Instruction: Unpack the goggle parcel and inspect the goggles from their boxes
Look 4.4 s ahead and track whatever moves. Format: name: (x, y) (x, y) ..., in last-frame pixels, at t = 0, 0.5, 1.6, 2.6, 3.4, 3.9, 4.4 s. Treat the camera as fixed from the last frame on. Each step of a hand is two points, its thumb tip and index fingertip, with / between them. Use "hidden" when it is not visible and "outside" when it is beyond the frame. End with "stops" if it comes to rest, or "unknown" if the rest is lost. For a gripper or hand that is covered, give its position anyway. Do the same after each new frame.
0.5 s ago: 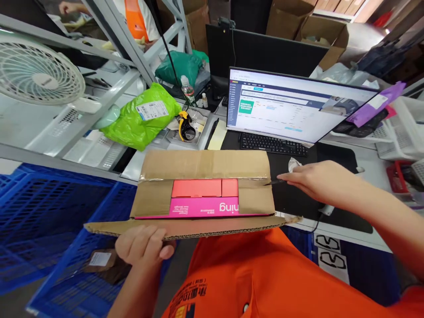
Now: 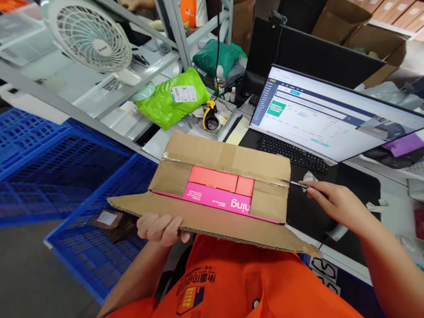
brown cardboard parcel box: (220, 188) (221, 194) (229, 193) (256, 192) (256, 188) (247, 190) (241, 199)
slim black cutting knife: (299, 185) (287, 170) (286, 163) (311, 165) (305, 168) (313, 192) (220, 198)
right hand: (309, 190)/(300, 184) (278, 184)/(286, 162) (276, 183)/(280, 158) (321, 169)/(302, 165) (319, 171)/(307, 164) (326, 203)/(317, 191) (247, 204)/(227, 194)

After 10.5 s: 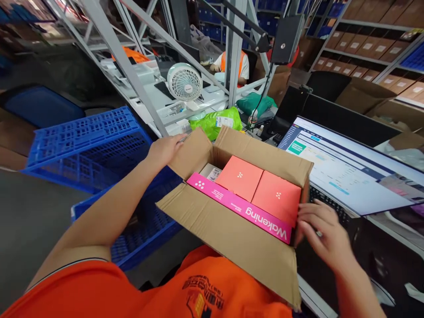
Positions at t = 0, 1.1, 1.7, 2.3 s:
right hand: (300, 224)/(295, 223) (290, 237)/(293, 226) (269, 259)/(301, 227) (270, 237)/(299, 227)

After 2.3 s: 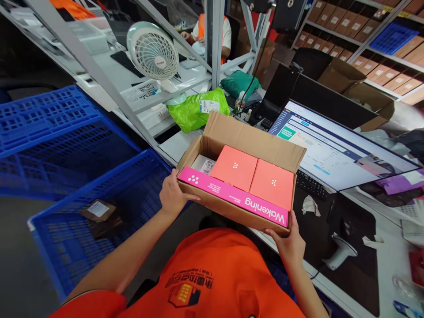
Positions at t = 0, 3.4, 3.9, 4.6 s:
brown cardboard parcel box: (238, 181) (237, 173) (241, 172) (248, 173)
flat pink Wakening goggle box: (233, 196) (317, 230) (307, 229) (347, 235)
left hand: (200, 191)/(171, 169) (241, 211)/(229, 207) (240, 206)/(230, 203) (242, 201)/(242, 192)
right hand: (267, 225)/(292, 212) (325, 237)/(325, 237) (316, 238)/(316, 239) (344, 242)/(355, 242)

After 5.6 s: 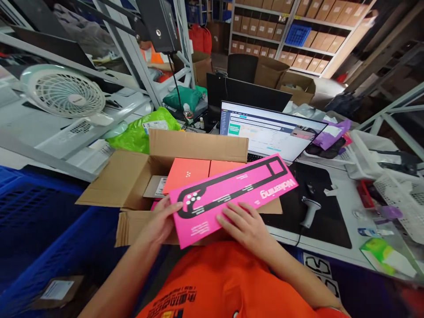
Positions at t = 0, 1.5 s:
flat pink Wakening goggle box: (232, 198) (194, 180)
left hand: (187, 203)/(185, 195) (175, 178)/(172, 171)
right hand: (232, 227)/(223, 219) (259, 194)/(263, 188)

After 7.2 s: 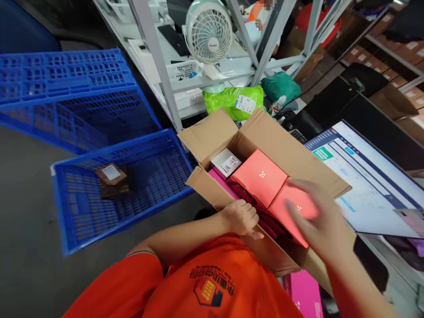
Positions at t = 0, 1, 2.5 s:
brown cardboard parcel box: (258, 190) (256, 188) (268, 193)
silver-grey goggle box: (226, 163) (358, 186) (350, 267)
left hand: (265, 242)/(250, 221) (262, 236)/(247, 223) (262, 219)/(249, 219)

